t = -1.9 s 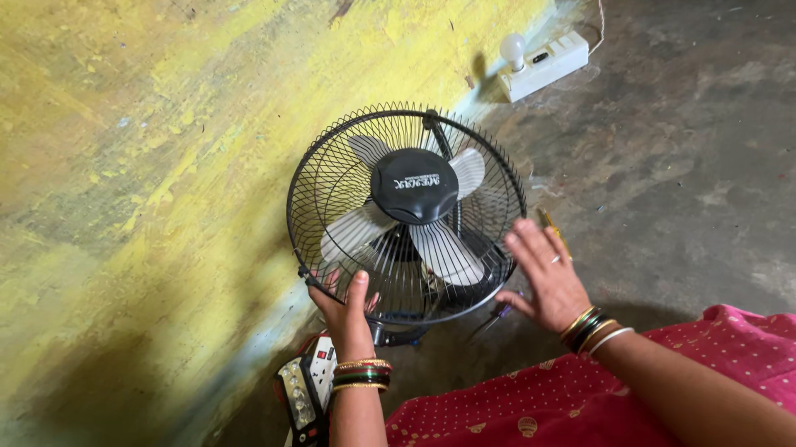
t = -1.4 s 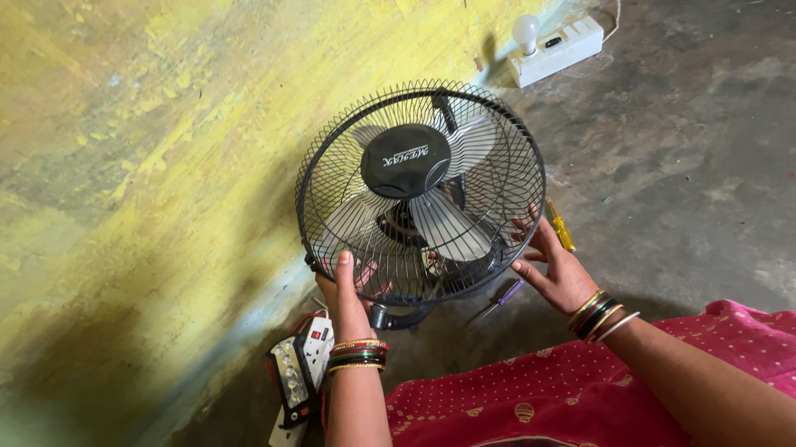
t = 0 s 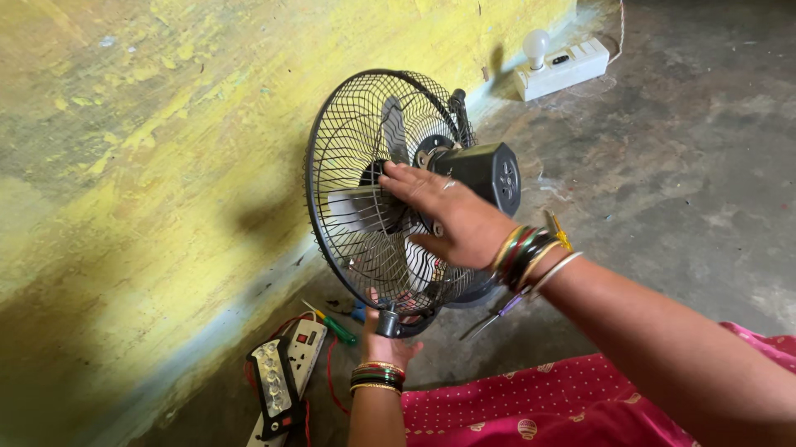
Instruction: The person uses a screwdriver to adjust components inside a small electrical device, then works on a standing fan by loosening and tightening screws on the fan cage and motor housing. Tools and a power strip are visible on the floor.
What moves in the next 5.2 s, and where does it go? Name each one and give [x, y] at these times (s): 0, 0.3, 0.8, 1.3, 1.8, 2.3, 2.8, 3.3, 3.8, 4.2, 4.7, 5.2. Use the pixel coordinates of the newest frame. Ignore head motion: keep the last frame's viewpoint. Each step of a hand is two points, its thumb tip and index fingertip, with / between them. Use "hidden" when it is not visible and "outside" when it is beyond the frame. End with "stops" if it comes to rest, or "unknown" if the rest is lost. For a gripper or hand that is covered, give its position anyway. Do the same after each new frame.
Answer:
black wire-cage table fan: [396, 201] [401, 189] [430, 181] [432, 176] [430, 172] [402, 181] [394, 195] [392, 198] [409, 208] [417, 205] [418, 201] [424, 207]
left hand: [370, 294]/[404, 300] [313, 289]/[323, 278] [458, 257]/[385, 196] [458, 258]/[391, 198] [445, 249]/[375, 195] [372, 230]/[321, 206] [315, 242]/[317, 234] [376, 245]/[300, 228] [368, 243]/[292, 231] [353, 244]/[295, 242] [346, 241]/[307, 247] [353, 245]/[301, 237]
right hand: [414, 242]/[382, 177] [498, 191]/[502, 148] [499, 216]/[489, 208] [491, 214]/[473, 216] [497, 201]/[466, 208] [515, 185]/[485, 194] [514, 184]/[491, 168] [515, 179]/[489, 156] [536, 205]/[523, 196] [543, 231]/[532, 224] [492, 298]/[483, 294] [533, 253]/[528, 209]

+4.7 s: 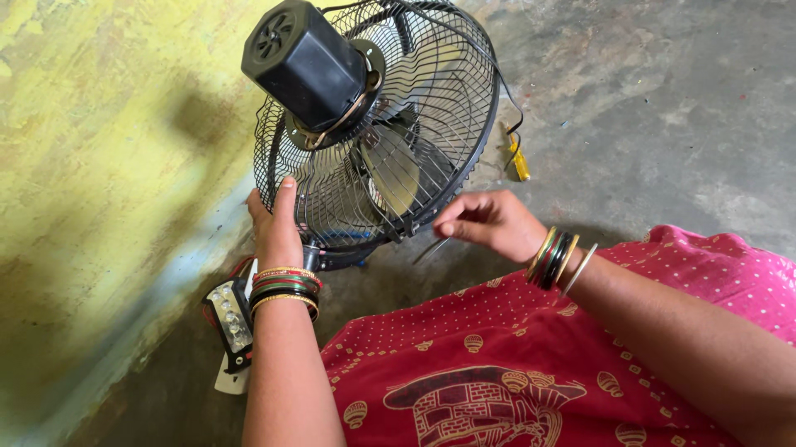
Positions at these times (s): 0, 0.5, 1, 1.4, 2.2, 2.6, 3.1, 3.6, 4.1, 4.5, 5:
black wire-cage table fan: [371, 130] [371, 135] [352, 100] [358, 98] [367, 105] [365, 134] [356, 110] [364, 102] [355, 127] [351, 152] [342, 158]
yellow-handled screwdriver: [516, 153] [516, 153] [516, 153] [516, 153] [516, 153] [516, 153] [516, 153] [510, 163] [567, 113] [544, 148] [533, 159]
left hand: [288, 179]/[253, 189] [296, 183]/[244, 179] [363, 217]/[307, 205] [331, 210]/[304, 202] [324, 200]/[346, 214] [383, 243]/[385, 255] [444, 93]/[427, 55] [456, 77]/[442, 40] [460, 81]/[447, 48] [465, 103]/[454, 77] [458, 111]/[452, 88]
right hand: [450, 230]/[442, 227] [488, 178]/[489, 130] [446, 30]/[458, 22] [456, 118]/[464, 101] [427, 244]/[434, 225] [480, 221]/[467, 211] [548, 175]/[543, 167] [524, 188]/[517, 178] [597, 129]/[598, 130] [558, 179]/[565, 159] [534, 189]/[545, 165]

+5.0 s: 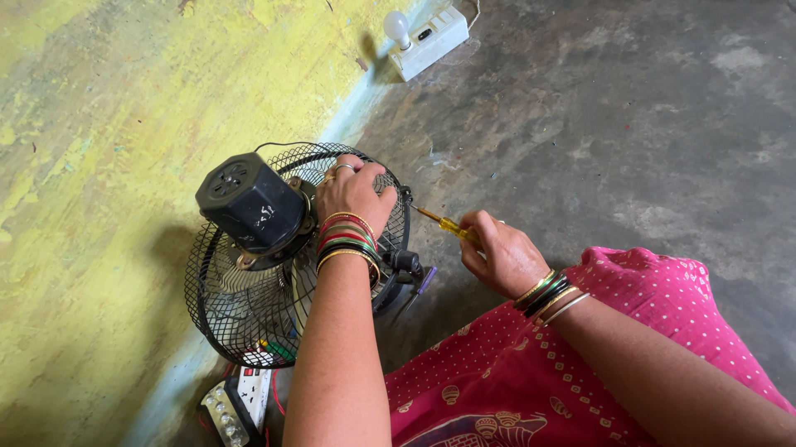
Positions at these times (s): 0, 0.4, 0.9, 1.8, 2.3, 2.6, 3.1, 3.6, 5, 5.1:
yellow-handled screwdriver: [449, 226] [444, 226] [441, 225] [443, 218] [437, 228] [435, 228] [433, 228] [439, 223] [437, 226] [434, 231]
right hand: [464, 245]/[467, 223] [459, 249]/[461, 229] [456, 250]/[453, 232] [456, 223]/[461, 218] [446, 248]/[455, 235] [449, 249]/[455, 241] [457, 259]/[441, 244] [441, 240]/[453, 226] [447, 226]/[443, 242] [445, 228]/[440, 243]

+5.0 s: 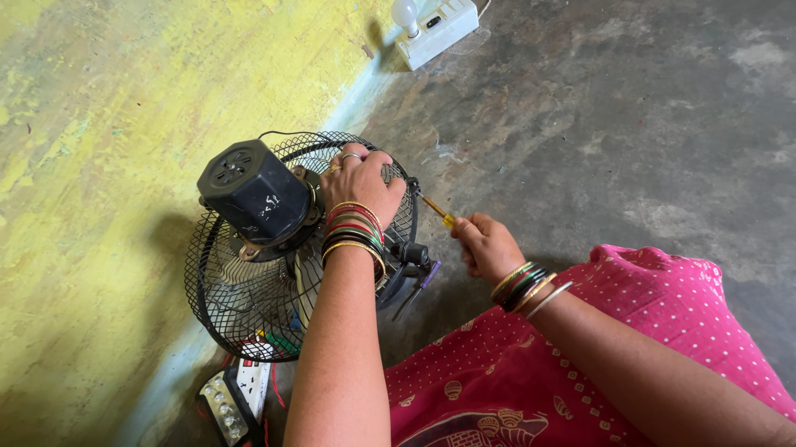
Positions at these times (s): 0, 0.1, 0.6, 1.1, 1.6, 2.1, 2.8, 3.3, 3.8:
right hand: [458, 220]/[453, 236] [455, 223]/[449, 238] [454, 230]/[468, 222] [446, 214]/[441, 230] [457, 215]/[459, 212] [449, 222]/[448, 224] [435, 220]/[437, 225] [439, 218]/[427, 227] [445, 212]/[437, 219]

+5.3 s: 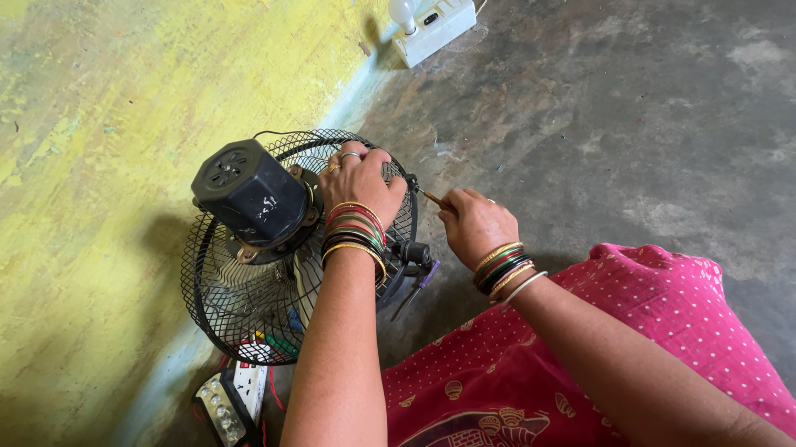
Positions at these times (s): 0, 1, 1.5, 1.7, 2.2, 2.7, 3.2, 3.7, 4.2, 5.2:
yellow-handled screwdriver: [445, 206] [429, 205] [432, 194] [432, 208] [435, 196] [434, 221] [434, 195] [464, 240] [519, 245] [519, 245]
purple-handled screwdriver: [418, 288] [418, 288] [418, 288] [418, 288] [418, 288] [418, 288] [418, 288] [429, 288] [437, 289] [465, 214]
right hand: [443, 213]/[448, 209] [435, 204]/[436, 208] [445, 212]/[440, 200] [431, 213]/[427, 214] [446, 212]/[449, 206] [434, 206]/[424, 219] [450, 204]/[448, 197] [484, 248]/[479, 236] [447, 279]/[439, 275] [473, 221]/[474, 218]

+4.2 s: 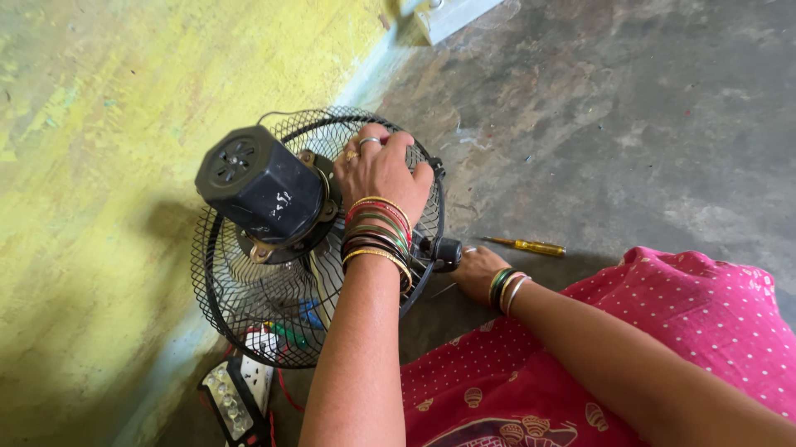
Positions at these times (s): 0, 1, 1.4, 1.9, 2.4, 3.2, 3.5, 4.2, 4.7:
purple-handled screwdriver: [453, 284] [492, 212] [493, 212] [492, 212] [480, 213] [482, 212] [474, 208] [475, 199] [481, 208]
right hand: [463, 275]/[455, 269] [501, 220]/[501, 215] [498, 219]/[504, 211] [493, 218]/[503, 210] [486, 213]/[482, 210] [476, 217]/[484, 212] [473, 210]/[477, 214] [472, 208]/[487, 206] [476, 195]/[469, 207]

